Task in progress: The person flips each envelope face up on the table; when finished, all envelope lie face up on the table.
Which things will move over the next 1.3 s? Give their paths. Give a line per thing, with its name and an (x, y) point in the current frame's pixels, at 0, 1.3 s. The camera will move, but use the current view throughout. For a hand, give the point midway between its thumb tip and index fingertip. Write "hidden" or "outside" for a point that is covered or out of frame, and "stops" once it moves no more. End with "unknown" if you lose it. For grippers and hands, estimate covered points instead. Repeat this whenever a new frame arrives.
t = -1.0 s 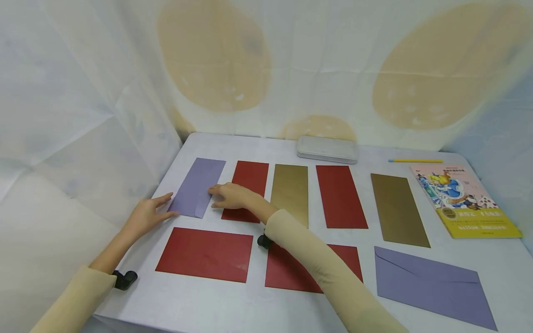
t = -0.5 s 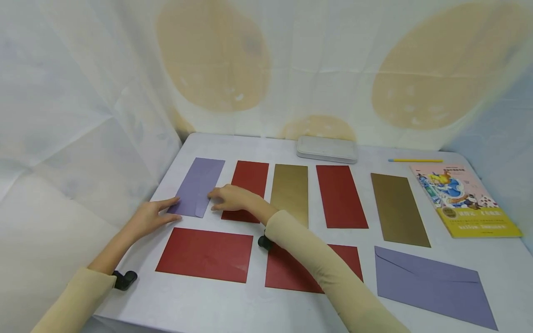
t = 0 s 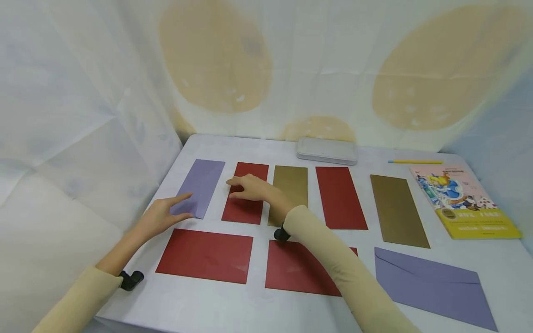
left hand: (193, 206) (235, 209)
right hand: (229, 190) (266, 170)

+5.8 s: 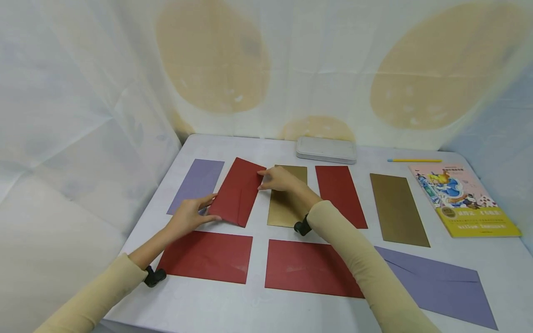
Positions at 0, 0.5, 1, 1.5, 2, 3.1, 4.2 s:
left hand: (220, 207) (223, 210) (228, 214) (232, 214) (256, 212) (278, 213) (273, 214)
right hand: (259, 181) (260, 181) (255, 187) (258, 183) (278, 177) (301, 171) (302, 169)

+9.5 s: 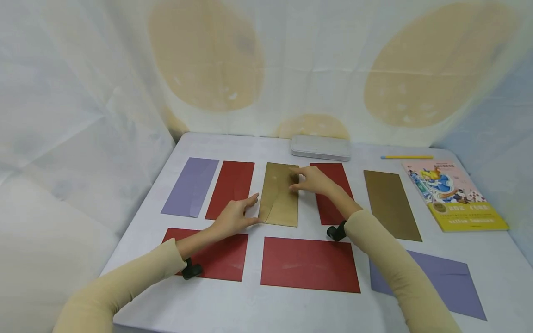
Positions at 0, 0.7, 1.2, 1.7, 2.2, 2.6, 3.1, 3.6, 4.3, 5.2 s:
left hand: (262, 207) (266, 213) (278, 212) (306, 216) (325, 214) (329, 214) (326, 212) (327, 212) (320, 212) (319, 215)
right hand: (290, 179) (290, 186) (302, 180) (324, 174) (337, 171) (337, 175) (340, 170) (339, 170) (342, 169) (348, 159)

